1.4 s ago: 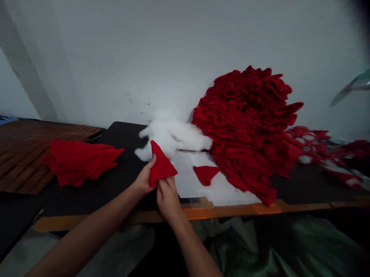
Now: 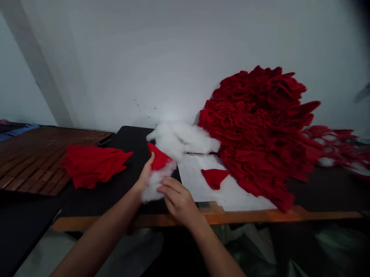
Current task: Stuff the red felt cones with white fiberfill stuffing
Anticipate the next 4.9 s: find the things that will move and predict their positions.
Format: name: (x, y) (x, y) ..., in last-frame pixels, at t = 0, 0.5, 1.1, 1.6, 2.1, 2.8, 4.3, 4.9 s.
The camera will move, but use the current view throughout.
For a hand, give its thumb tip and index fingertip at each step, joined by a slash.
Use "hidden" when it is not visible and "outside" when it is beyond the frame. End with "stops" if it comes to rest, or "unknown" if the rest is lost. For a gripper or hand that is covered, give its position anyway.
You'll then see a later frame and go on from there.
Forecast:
red felt cone: hidden (170, 163) (164, 160) (170, 163) (173, 165) (182, 161) (178, 169) (192, 169)
wad of white fiberfill: (156, 185) (156, 186) (165, 181) (164, 179) (170, 182) (181, 179) (176, 176) (186, 170)
right hand: (170, 192)/(158, 190) (164, 188)/(156, 180) (170, 191)/(162, 182) (168, 180)/(163, 167) (177, 180)/(171, 178) unknown

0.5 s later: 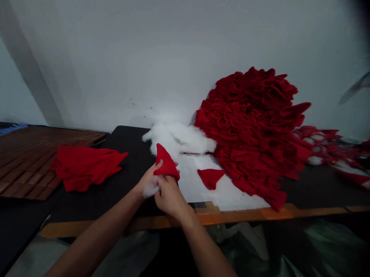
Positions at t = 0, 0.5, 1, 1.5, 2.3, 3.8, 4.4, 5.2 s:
red felt cone: (166, 164) (160, 161) (166, 165) (169, 166) (177, 162) (174, 170) (188, 170) (176, 170)
wad of white fiberfill: (151, 189) (160, 183) (160, 180) (165, 183) (177, 180) (171, 177) (182, 171) (167, 174)
left hand: (162, 160)/(171, 162) (162, 161)/(166, 161) (168, 166)/(172, 165) (167, 165)/(172, 165) (175, 176)/(170, 161) (171, 178)/(173, 171) (176, 177)/(174, 165) (167, 173)/(165, 169)
right hand: (160, 190)/(151, 182) (166, 193)/(157, 184) (163, 181)/(158, 168) (172, 181)/(167, 180) unknown

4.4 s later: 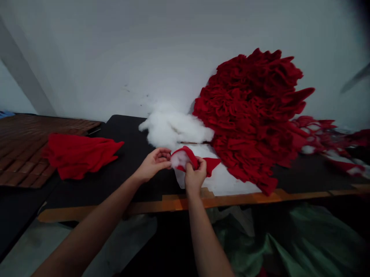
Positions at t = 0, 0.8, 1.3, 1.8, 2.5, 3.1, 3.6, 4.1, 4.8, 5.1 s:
red felt cone: (185, 158) (173, 158) (179, 157) (172, 160) (155, 158) (158, 159) (158, 160) (156, 159) (161, 158) (163, 162)
wad of white fiberfill: (179, 159) (165, 162) (169, 160) (170, 160) (161, 166) hidden hidden (157, 176) (159, 172) (160, 170)
left hand: (173, 165)/(171, 154) (165, 162)/(162, 157) (171, 164)/(168, 159) unknown
right hand: (188, 163)/(193, 158) (177, 166)/(182, 160) (178, 166)/(184, 160) (178, 160)/(183, 157) (164, 172)/(159, 161) (161, 173)/(157, 167) (159, 176)/(152, 162) (163, 179)/(157, 165) (164, 173)/(164, 159) (164, 176)/(161, 160)

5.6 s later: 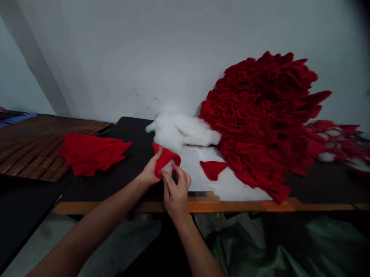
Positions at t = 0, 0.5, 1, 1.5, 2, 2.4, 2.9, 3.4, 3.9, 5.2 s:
red felt cone: (165, 158) (162, 153) (168, 155) (168, 157) (164, 153) (165, 154) (162, 154) (165, 157) (164, 156) (157, 148)
wad of white fiberfill: (167, 168) (167, 161) (167, 163) (168, 165) (168, 168) (169, 169) (168, 165) (168, 163) (169, 164) (164, 155)
left hand: (162, 148)/(171, 154) (161, 147)/(170, 153) (169, 153)/(171, 152) (167, 151)/(175, 152) (162, 149)/(172, 155) (164, 150)/(172, 156) (160, 147)/(174, 153) (158, 146)/(174, 152) (160, 148)/(175, 154) (160, 148)/(164, 147)
right hand: (168, 179)/(161, 171) (168, 175)/(163, 167) (173, 170)/(172, 156) (170, 173)/(166, 156) (171, 172)/(174, 161) (170, 171)/(169, 163) (172, 172)/(171, 164) (175, 169)/(177, 165) (175, 168)/(174, 162) (177, 158)/(173, 157)

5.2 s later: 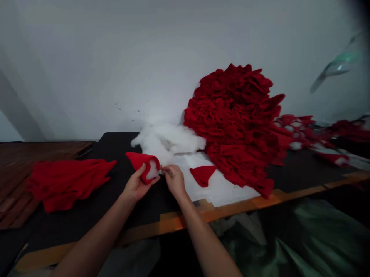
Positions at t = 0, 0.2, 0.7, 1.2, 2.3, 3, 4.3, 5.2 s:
red felt cone: (143, 165) (154, 164) (157, 167) (154, 167) (161, 166) (141, 161) (160, 167) (171, 169)
wad of white fiberfill: (153, 170) (161, 170) (165, 173) (160, 174) (168, 181) (148, 164) (165, 175) (172, 181)
left hand: (147, 164)/(151, 162) (156, 164)/(161, 162) (161, 167)/(161, 162) (157, 165)/(160, 162) (162, 165)/(168, 165) (138, 154)/(145, 154) (158, 163)/(165, 165) (168, 178)/(168, 172)
right hand: (166, 171)/(162, 171) (168, 175)/(167, 175) (167, 180)/(165, 177) unknown

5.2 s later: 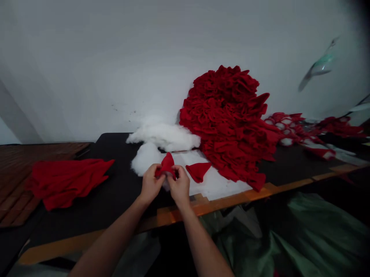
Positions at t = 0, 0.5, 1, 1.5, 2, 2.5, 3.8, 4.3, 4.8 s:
red felt cone: (166, 165) (166, 171) (169, 171) (172, 169) (171, 170) (174, 167) (157, 172) stops
wad of white fiberfill: (167, 177) (167, 175) (170, 174) (172, 169) (171, 170) (175, 173) hidden hidden hidden
left hand: (163, 174)/(163, 168) (161, 170)/(161, 166) (160, 174)/(160, 170) (172, 177)/(168, 164) (168, 175)/(166, 165) (161, 167)/(163, 162) (148, 160)/(158, 156) (150, 161)/(163, 158) (150, 161)/(163, 159)
right hand: (171, 175)/(171, 169) (170, 177)/(172, 164) (175, 177)/(175, 166) (176, 176)/(180, 166) (177, 175)/(181, 167) (182, 177)/(185, 173) (158, 188)/(156, 171) (154, 187)/(156, 169) (155, 182)/(156, 165)

